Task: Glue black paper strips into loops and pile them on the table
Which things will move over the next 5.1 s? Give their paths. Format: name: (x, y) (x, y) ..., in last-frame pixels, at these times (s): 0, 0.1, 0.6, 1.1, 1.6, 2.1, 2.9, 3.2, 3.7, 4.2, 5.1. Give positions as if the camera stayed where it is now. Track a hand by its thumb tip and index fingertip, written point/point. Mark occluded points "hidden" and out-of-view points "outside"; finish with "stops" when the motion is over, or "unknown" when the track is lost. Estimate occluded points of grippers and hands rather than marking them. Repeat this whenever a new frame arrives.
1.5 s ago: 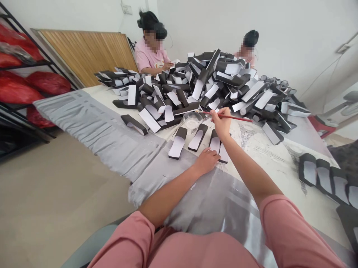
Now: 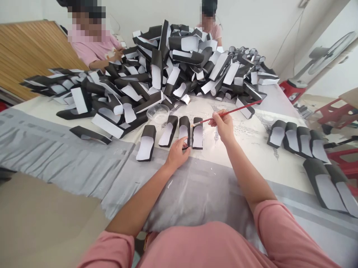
red glue brush: (227, 113) (225, 114) (219, 117) (217, 117) (217, 118) (216, 118) (222, 115) (230, 114) (221, 91) (199, 103) (192, 112)
left hand: (187, 147)/(189, 138) (188, 147)/(189, 138) (189, 147)/(187, 134) (189, 147)/(187, 134) (189, 147)/(187, 134) (189, 147)/(187, 134) (187, 147)/(188, 135) (186, 146)/(191, 140) (193, 148)/(195, 147) stops
right hand: (212, 109)/(215, 117) (209, 112)/(213, 119) (204, 117)/(209, 123) (203, 119)/(208, 123) (202, 119)/(207, 124) (203, 120)/(207, 124) (209, 115)/(213, 121) (214, 110)/(214, 115) (203, 105)/(204, 108) (190, 118)/(191, 120) (187, 123)/(189, 124)

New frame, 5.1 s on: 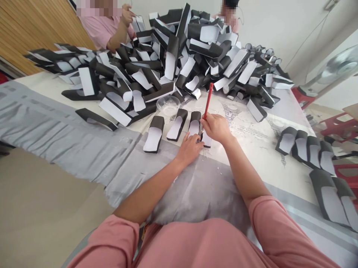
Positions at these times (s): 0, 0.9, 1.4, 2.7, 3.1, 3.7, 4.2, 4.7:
red glue brush: (207, 108) (228, 113) (209, 155) (208, 153) (224, 149) (224, 150) (218, 138) (219, 134)
black and white paper slipper: (195, 127) (194, 127) (195, 128) (196, 129) (197, 128) (199, 128) (217, 130) (211, 126)
black and white paper slipper: (206, 135) (206, 135) (209, 131) (207, 131) (207, 132) (207, 133) (219, 143) (209, 141)
left hand: (201, 145)/(203, 146) (197, 145)/(202, 133) (196, 145)/(199, 145) (198, 146)/(199, 146) (203, 140)/(201, 138) (199, 137)/(199, 135) (208, 138)/(207, 144) (206, 134)/(206, 139)
right hand: (201, 119)/(202, 121) (227, 102)/(218, 97) (208, 150)/(207, 153) (207, 150)/(204, 151) (219, 145)/(222, 146) (219, 143)/(223, 146) (218, 136)/(212, 141) (220, 134)/(213, 138)

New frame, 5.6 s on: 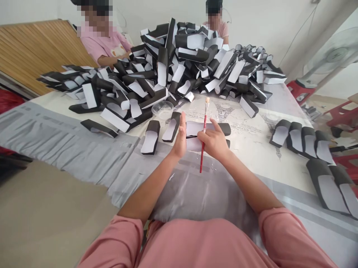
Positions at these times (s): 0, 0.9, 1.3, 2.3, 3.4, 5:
red glue brush: (204, 136) (205, 136) (225, 134) (202, 141) (201, 145) (242, 129)
black and white paper slipper: (206, 130) (206, 130) (205, 127) (204, 135) (206, 140) hidden
black and white paper slipper: (206, 144) (206, 144) (213, 131) (204, 147) (206, 150) hidden
left hand: (181, 127)/(184, 111) (181, 126)/(185, 111) (176, 123)/(180, 108) (194, 139)/(196, 136) (195, 144)/(198, 144) unknown
right hand: (207, 136)/(201, 141) (207, 136)/(203, 141) (211, 123)/(219, 128) (203, 139)/(199, 141) (202, 142)/(198, 142) (237, 111)/(229, 117)

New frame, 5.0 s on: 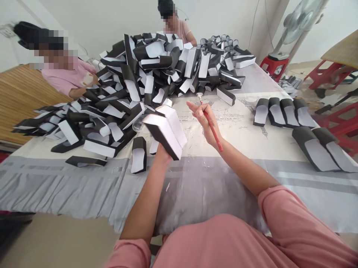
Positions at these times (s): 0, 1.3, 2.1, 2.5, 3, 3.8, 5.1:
red glue brush: (210, 123) (186, 146) (187, 146) (185, 147) (185, 148) (185, 141) (186, 141)
right hand: (197, 108)/(196, 115) (185, 144)/(182, 145) (189, 144)/(184, 146) (186, 145)/(182, 147) (187, 144)/(183, 147) (189, 140)/(183, 142) (188, 140)/(183, 141)

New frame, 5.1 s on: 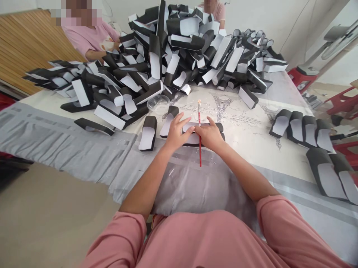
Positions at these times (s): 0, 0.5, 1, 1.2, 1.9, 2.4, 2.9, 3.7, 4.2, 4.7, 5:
red glue brush: (200, 133) (200, 137) (200, 137) (200, 138) (200, 139) (204, 126) (232, 111) (279, 126) (264, 118) (252, 119) (226, 116)
black and white paper slipper: (201, 129) (200, 132) (200, 132) (201, 132) (201, 133) (203, 121) (208, 105) (233, 98) (224, 98) (228, 95) (219, 101)
black and white paper slipper: (202, 139) (201, 142) (201, 142) (202, 142) (203, 144) (203, 134) (220, 110) (260, 113) (247, 109) (237, 107) (212, 118)
left hand: (193, 125)/(190, 117) (189, 136)/(191, 139) (190, 137)/(191, 139) (192, 137)/(195, 140) (193, 140)/(194, 140) (197, 128)/(196, 122) (206, 109)/(200, 87) (216, 150)/(190, 93) (199, 117)/(216, 125) (202, 119)/(207, 125) (186, 114)/(185, 117)
right hand: (202, 132)/(196, 132) (202, 135)/(197, 136) (201, 135)/(197, 136) (201, 135)/(197, 136) (201, 136)/(197, 138) (205, 126)/(201, 130) (214, 98)/(216, 104) (242, 98)/(221, 105) (239, 93)/(218, 103) (233, 94)/(234, 103) (218, 110)/(227, 114)

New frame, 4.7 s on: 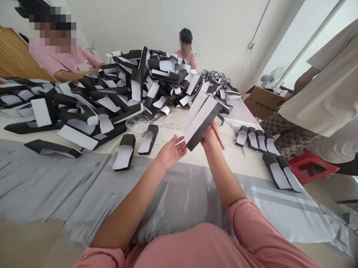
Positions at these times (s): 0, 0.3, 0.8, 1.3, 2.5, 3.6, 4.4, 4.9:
red glue brush: (215, 132) (197, 130) (180, 148) (183, 151) (182, 150) (182, 144) (159, 138) (157, 137)
black and white paper slipper: (196, 115) (191, 120) (178, 143) (178, 147) (176, 147) (175, 146) (177, 147) (211, 154)
black and white paper slipper: (204, 124) (186, 132) (182, 152) (184, 156) (184, 155) (182, 155) (184, 154) (222, 154)
left hand: (178, 133)/(183, 139) (165, 130)/(164, 133) (172, 149)/(172, 149) (173, 152)/(174, 155) (174, 154)/(175, 156) (174, 148)/(173, 153) (164, 146)/(161, 143) (163, 145)/(159, 142)
right hand: (199, 114)/(202, 121) (191, 126)/(197, 129) (180, 144)/(178, 148) (182, 148)/(181, 151) (181, 148)/(178, 151) (182, 144)/(178, 145) (178, 152)/(178, 156) (216, 160)/(219, 163)

